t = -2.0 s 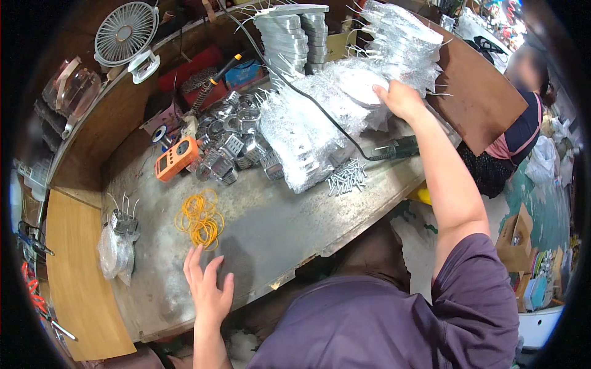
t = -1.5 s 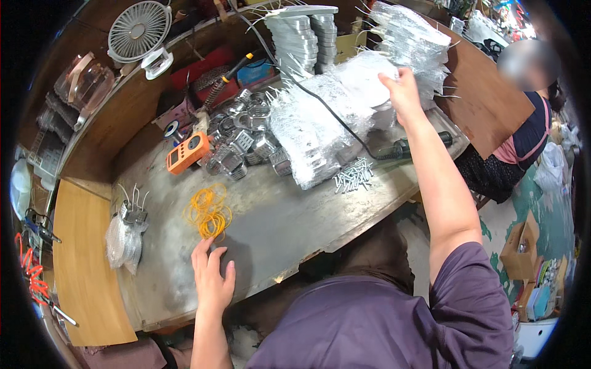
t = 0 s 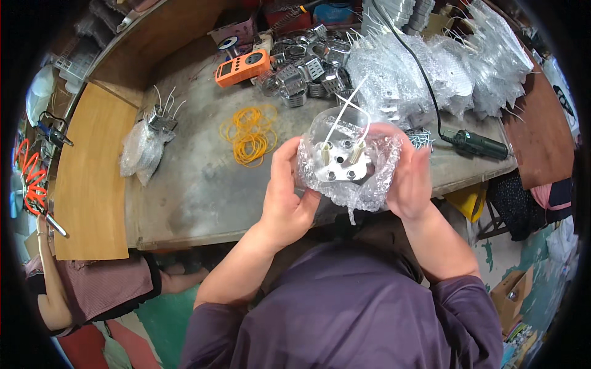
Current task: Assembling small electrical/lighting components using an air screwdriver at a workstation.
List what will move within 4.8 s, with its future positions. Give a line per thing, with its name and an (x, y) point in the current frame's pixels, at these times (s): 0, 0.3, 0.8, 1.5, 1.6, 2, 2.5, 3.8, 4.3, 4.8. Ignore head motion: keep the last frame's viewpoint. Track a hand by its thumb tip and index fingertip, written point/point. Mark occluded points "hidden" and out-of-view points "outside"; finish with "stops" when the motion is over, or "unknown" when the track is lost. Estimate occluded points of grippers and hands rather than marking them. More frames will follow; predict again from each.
bubble-wrapped round heating plate with wires: (349, 161) (342, 166) (342, 167) (335, 161) (335, 164) (357, 174) (340, 186) (346, 178) stops
slotted shiny metal cover: hidden hidden hidden hidden hidden hidden hidden (227, 203) (249, 203) (258, 198)
left hand: (321, 184)/(303, 139) (318, 187)/(308, 149) (317, 188)/(316, 167) (315, 189)/(301, 170) (315, 190)/(301, 173) (341, 244)/(345, 221) (299, 222)/(289, 177) (243, 215)/(221, 183) (264, 222)/(232, 190) (242, 215)/(250, 196)
right hand: (378, 165)/(364, 132) (367, 135)/(362, 139) (372, 146)/(357, 141) (353, 184)/(351, 153) (351, 185)/(351, 155) (365, 157)/(349, 135) (326, 117)/(327, 114) (279, 209)/(277, 201) (270, 202)/(272, 198) (273, 198)/(276, 194)

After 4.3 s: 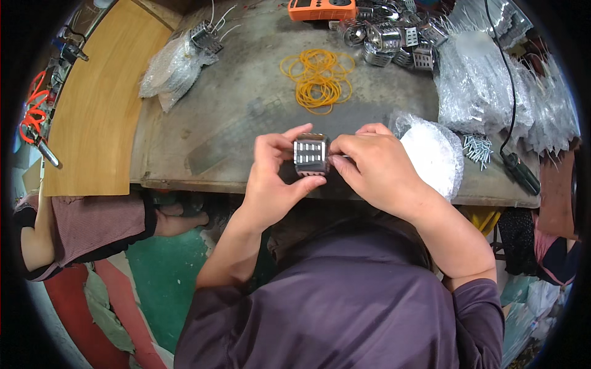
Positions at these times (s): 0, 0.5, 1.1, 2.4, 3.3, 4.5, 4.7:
slotted shiny metal cover: (311, 155) (323, 152) (323, 161) (365, 165) (377, 164) (364, 162) (365, 161)
small silver screws: hidden hidden hidden hidden (469, 165) (394, 147) (401, 145)
left hand: (322, 181)/(295, 135) (298, 167)/(312, 147) (302, 174)/(324, 167) (358, 190)/(371, 141) (381, 189)/(396, 131) (379, 187)/(381, 124) (380, 187)/(381, 124)
right hand: (337, 160)/(339, 157) (342, 157)/(345, 153) (352, 162)/(349, 141) (449, 185)/(459, 159) (463, 172)/(471, 147) (401, 154)/(404, 139) (414, 155)/(412, 138)

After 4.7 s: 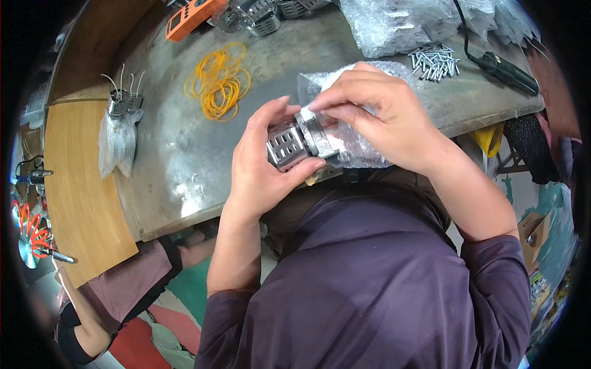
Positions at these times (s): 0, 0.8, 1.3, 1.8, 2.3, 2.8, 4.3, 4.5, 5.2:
bubble-wrapped round heating plate with wires: (356, 115) (356, 105) (361, 100) (355, 115) (364, 116) (361, 115) (363, 118) (361, 120) (356, 118)
slotted shiny metal cover: (287, 145) (287, 146) (286, 149) (276, 151) (289, 147) (284, 147) (289, 146) stops
dark green power screwdriver: (508, 73) (508, 73) (508, 73) (508, 73) (542, 78) (434, 80) (432, 87) (428, 89) (426, 92)
small silver screws: (309, 112) (333, 134) (322, 139) hidden hidden hidden hidden hidden hidden
left hand: (323, 162)/(283, 98) (321, 164)/(285, 99) (319, 165)/(284, 101) (310, 166)/(271, 106) (320, 163)/(287, 102) (320, 164)/(282, 102) (320, 165)/(281, 88) (321, 166)/(279, 90) (316, 164)/(281, 89)
right hand: (333, 114)/(318, 98) (352, 139)/(350, 130) (333, 138)/(316, 118) (473, 74)/(471, 50) (533, 104)/(527, 64) (464, 60)/(443, 43) (461, 67)/(439, 53) (459, 69)/(436, 55) (449, 71)/(435, 64)

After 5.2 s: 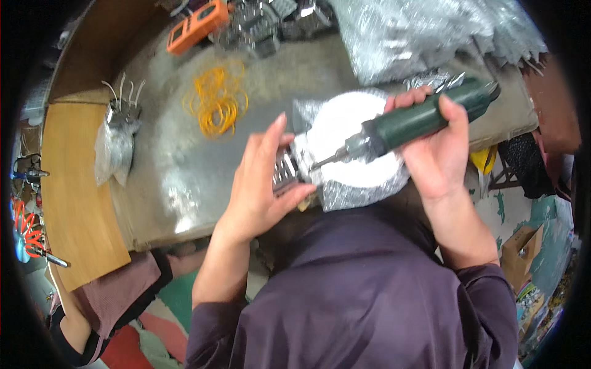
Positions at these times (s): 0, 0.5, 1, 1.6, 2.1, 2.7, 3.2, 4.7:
bubble-wrapped round heating plate with wires: (351, 146) (352, 144) (359, 137) (345, 141) (355, 131) (359, 139) (363, 122) (360, 130)
slotted shiny metal cover: (284, 170) (276, 176) (288, 166) (272, 162) (274, 171) stops
dark green power screwdriver: (420, 120) (553, 108) (506, 91) stops
small silver screws: hidden hidden hidden hidden (447, 88) (412, 94) hidden hidden
left hand: (310, 189)/(279, 115) (298, 192)/(272, 128) (299, 183)/(300, 136) (288, 200)/(292, 185) (385, 185)/(393, 173) (310, 180)/(282, 125) (311, 185)/(281, 125) (311, 188)/(277, 119)
right hand: (444, 99)/(431, 91) (528, 116)/(525, 75) (475, 107)/(484, 62) (379, 174)/(382, 158) (450, 97)/(455, 87) (413, 117)/(412, 90) (313, 164)/(299, 144) (326, 170)/(314, 150)

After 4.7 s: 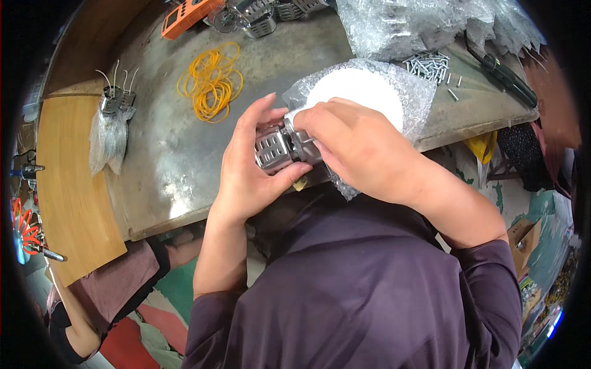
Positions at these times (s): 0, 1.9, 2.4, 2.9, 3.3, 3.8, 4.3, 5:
bubble-wrapped round heating plate with wires: (358, 109) (348, 124) stops
dark green power screwdriver: (507, 79) (418, 82) (419, 86) (415, 83) (421, 82) (414, 85) (414, 87) (415, 100)
left hand: (307, 168)/(272, 96) (306, 169)/(280, 99) (307, 171)/(281, 99) (308, 170)/(280, 97) (308, 171)/(281, 98) (309, 172)/(284, 98) (307, 170)/(281, 97) (314, 177)/(275, 94)
right hand: (322, 147)/(310, 126) (455, 61)/(432, 46) (459, 64)/(437, 52) (451, 63)/(430, 51) (457, 63)/(436, 51) (449, 64)/(430, 55) (449, 65)/(429, 55) (452, 78)/(433, 68)

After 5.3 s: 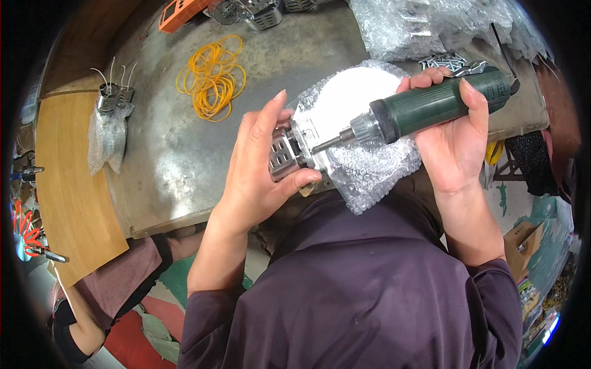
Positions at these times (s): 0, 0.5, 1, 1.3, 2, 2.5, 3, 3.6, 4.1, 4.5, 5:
bubble-wrapped round heating plate with wires: (357, 126) (357, 128) (360, 128) (360, 127) (355, 125) (384, 110) (359, 133) (357, 135) (357, 135) (357, 134) (353, 129)
slotted shiny metal cover: (284, 154) (283, 154) (284, 155) (286, 155) (280, 152) (289, 123) (277, 154) (278, 163) (278, 165) (285, 169) (278, 165)
dark green power screwdriver: (430, 107) (427, 107) (429, 96) (429, 96) (420, 77) (482, 72) (435, 91) (420, 96) (423, 95) (421, 96) (423, 102)
left hand: (323, 182)/(282, 93) (324, 183)/(279, 96) (325, 178)/(295, 111) (329, 185)/(292, 110) (313, 172)/(285, 101) (301, 144)/(320, 148) (302, 176)/(279, 125) (314, 185)/(271, 129) (318, 188)/(271, 134) (318, 190)/(276, 139) (313, 182)/(269, 135)
right hand: (470, 86)/(452, 75) (466, 83)/(447, 72) (466, 75)/(447, 63) (466, 74)/(448, 65) (453, 55)/(431, 47) (533, 70)/(501, 34) (468, 74)/(449, 63) (458, 75)/(436, 64) (458, 73)/(440, 66) (458, 71)/(441, 68) (460, 78)/(436, 69)

